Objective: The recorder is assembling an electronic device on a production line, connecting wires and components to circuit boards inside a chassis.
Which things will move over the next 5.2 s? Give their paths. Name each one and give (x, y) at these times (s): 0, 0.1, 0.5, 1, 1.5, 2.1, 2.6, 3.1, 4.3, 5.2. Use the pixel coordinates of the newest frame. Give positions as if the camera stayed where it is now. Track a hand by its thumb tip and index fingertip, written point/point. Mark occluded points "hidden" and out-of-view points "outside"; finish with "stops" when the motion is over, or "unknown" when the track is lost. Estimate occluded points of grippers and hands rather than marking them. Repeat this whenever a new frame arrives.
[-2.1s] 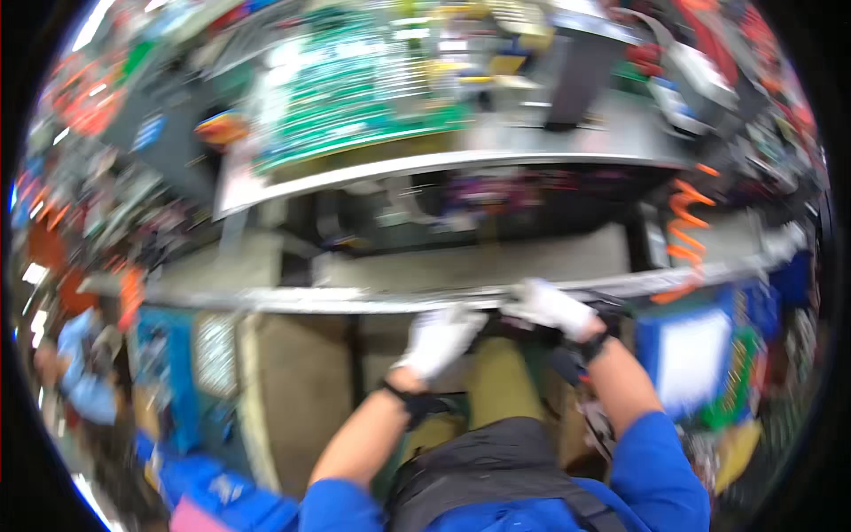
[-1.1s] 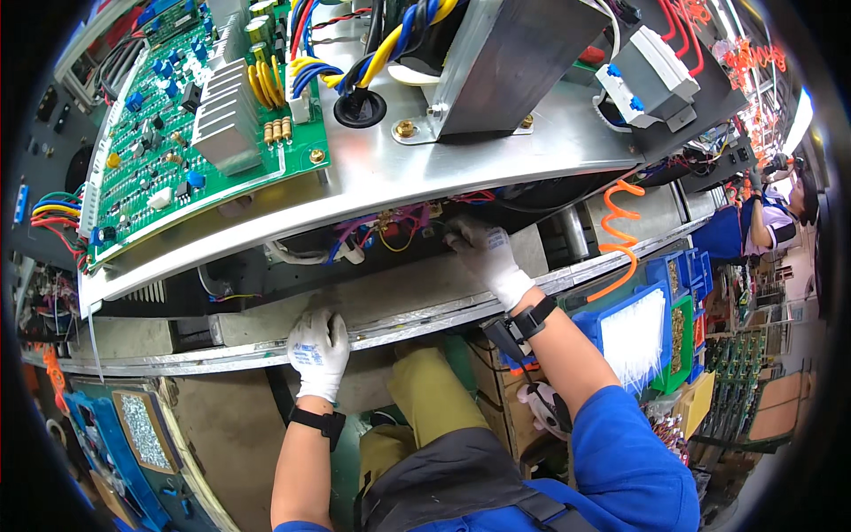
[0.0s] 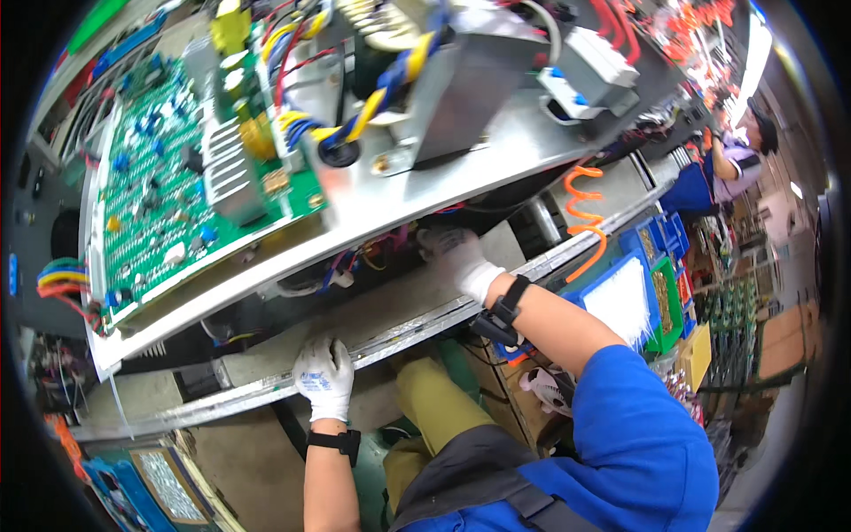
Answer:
left hand: (334, 341)/(330, 341) (330, 344)/(321, 344) (314, 340)/(300, 333) (290, 468)/(280, 459) outside/(352, 531) outside outside outside unknown
right hand: (423, 250)/(418, 244) (418, 251)/(414, 247) (471, 190)/(466, 186) (511, 147)/(498, 139) (358, 485)/(336, 475) outside outside outside unknown

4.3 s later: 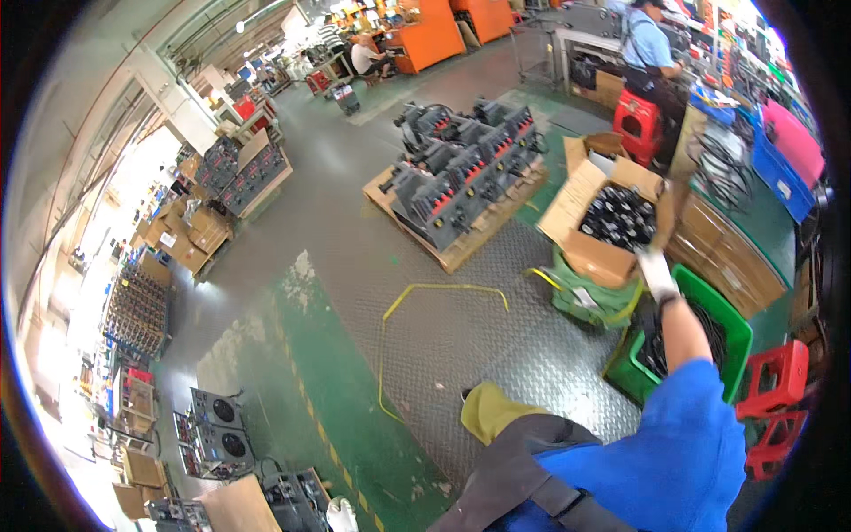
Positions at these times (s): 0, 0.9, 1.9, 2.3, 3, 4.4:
wheeled grey chassis with black cable: hidden hidden (550, 6) (550, 6) (550, 6) outside
left hand: (344, 501)/(338, 497) (277, 322)/(276, 321) (315, 159)/(315, 159) (331, 145)/(329, 148) (449, 68)/(451, 69) (566, 15)/(568, 11)
right hand: (640, 255)/(637, 258) (497, 308)/(506, 310) (383, 202)/(383, 206) (372, 112)/(376, 114) (453, 94)/(455, 101) (568, 8)/(573, 5)

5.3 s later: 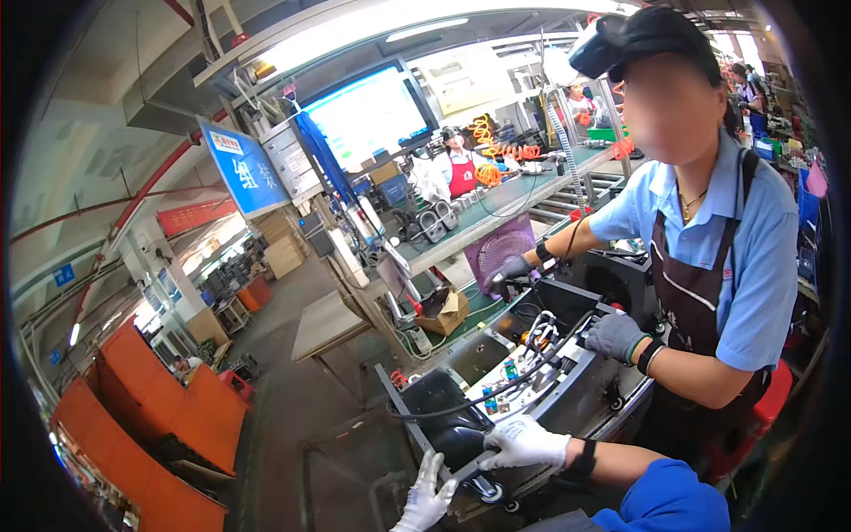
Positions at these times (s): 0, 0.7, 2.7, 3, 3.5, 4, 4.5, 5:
wheeled grey chassis with black cable: (512, 383) (461, 389) (539, 337) (550, 346) (501, 286) stops
flat grey pallet board: (540, 430) (540, 430) (540, 430) (540, 430) (540, 430) (492, 276) (488, 269) (453, 289)
left hand: (448, 478)/(433, 457) (406, 359)/(408, 374) (458, 429)/(467, 432) (482, 445)/(491, 451) (443, 323)/(449, 318) (444, 314)/(445, 323) (418, 294)/(418, 308) (384, 335)/(388, 344)
right hand: (480, 468)/(494, 452) (510, 449)/(529, 456) (512, 439)/(514, 458) (528, 462)/(532, 485) (486, 477)/(488, 490) (507, 326)/(515, 333) (509, 275)/(508, 290) (485, 286)/(485, 293)

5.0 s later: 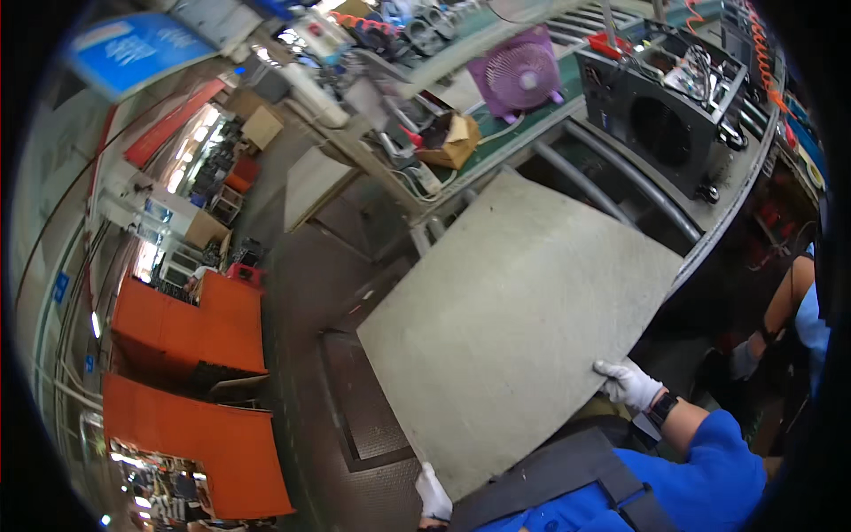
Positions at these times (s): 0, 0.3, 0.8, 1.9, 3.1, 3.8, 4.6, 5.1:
wheeled grey chassis with coiled black cable: (665, 109) (665, 109) (665, 109) (665, 109) (605, 109) (637, 169) (679, 201) (692, 223)
flat grey pallet board: (505, 326) (427, 405) (366, 400) (365, 330) hidden hidden hidden hidden
left hand: (425, 465)/(436, 469) (396, 513)/(405, 513) (439, 502)/(454, 507) (493, 313)/(488, 295) (453, 82)/(457, 90) (466, 87)/(483, 107) (527, 154)/(522, 178) (591, 352)/(601, 330)
right hand: (594, 367)/(585, 362) (539, 412)/(529, 413) (428, 344)/(437, 328) (699, 340)/(703, 310) (592, 216)/(589, 167) (631, 254)/(649, 249) (619, 193)/(623, 211) (672, 348)/(668, 342)

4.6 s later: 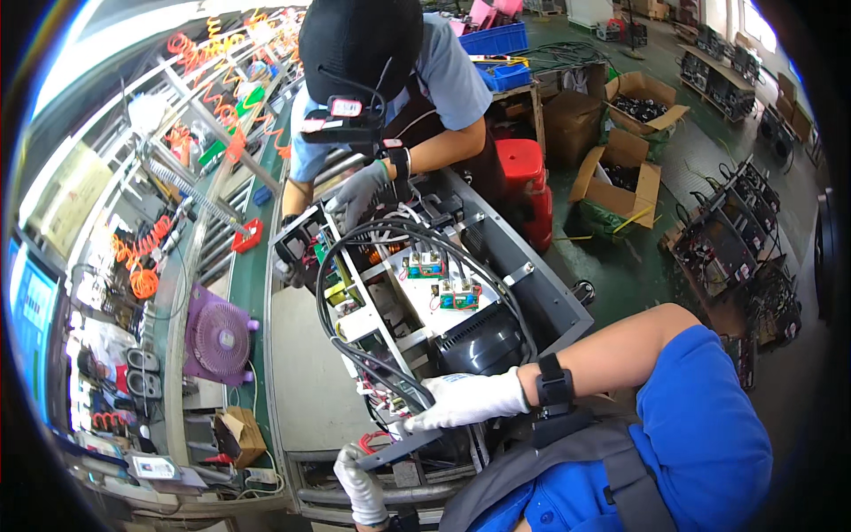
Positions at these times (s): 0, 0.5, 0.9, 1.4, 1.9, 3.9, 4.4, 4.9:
wheeled grey chassis with coiled black cable: (432, 303) (474, 297) (530, 321) (532, 320) (571, 307) (595, 292) stops
left hand: (349, 460)/(363, 463) (515, 464)/(502, 453) (550, 432)/(535, 420) (573, 399)/(563, 392) (635, 388)/(631, 362) (816, 245)/(811, 246) (778, 233)/(774, 237) (742, 131)/(739, 135)
right hand: (410, 427)/(423, 413) (540, 396)/(537, 381) (577, 377)/(572, 373) unknown

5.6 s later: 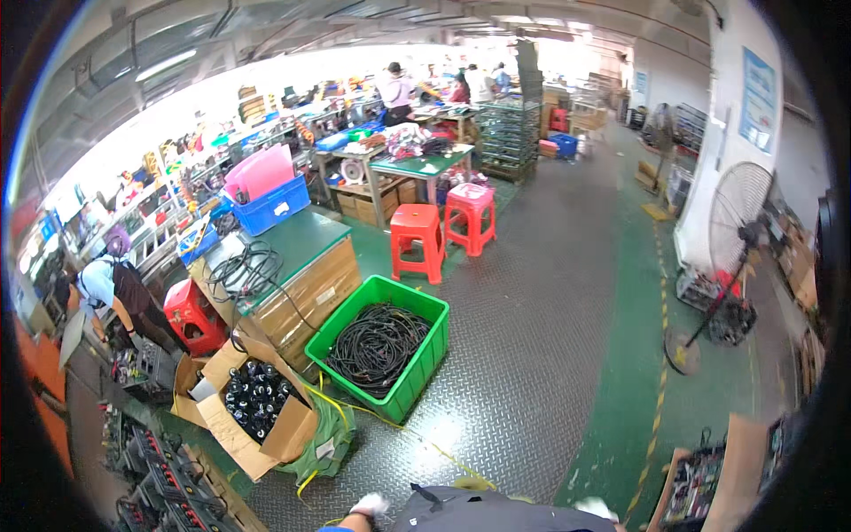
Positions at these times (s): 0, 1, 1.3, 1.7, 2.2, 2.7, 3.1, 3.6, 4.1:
left hand: (385, 510)/(380, 510) (407, 306)/(403, 314) (375, 220)/(374, 228) (346, 186)/(341, 192) (317, 174)/(317, 179) (281, 190)/(281, 195) (276, 182)/(275, 186) (257, 172)/(255, 177) (225, 152)/(225, 156)
right hand: (570, 512)/(573, 507) (528, 260)/(528, 260) (483, 237)/(487, 238) (355, 183)/(356, 188) (351, 178)/(353, 181) (317, 162)/(318, 165) (308, 139)/(308, 140) (283, 132)/(290, 128) (286, 125)/(292, 125)

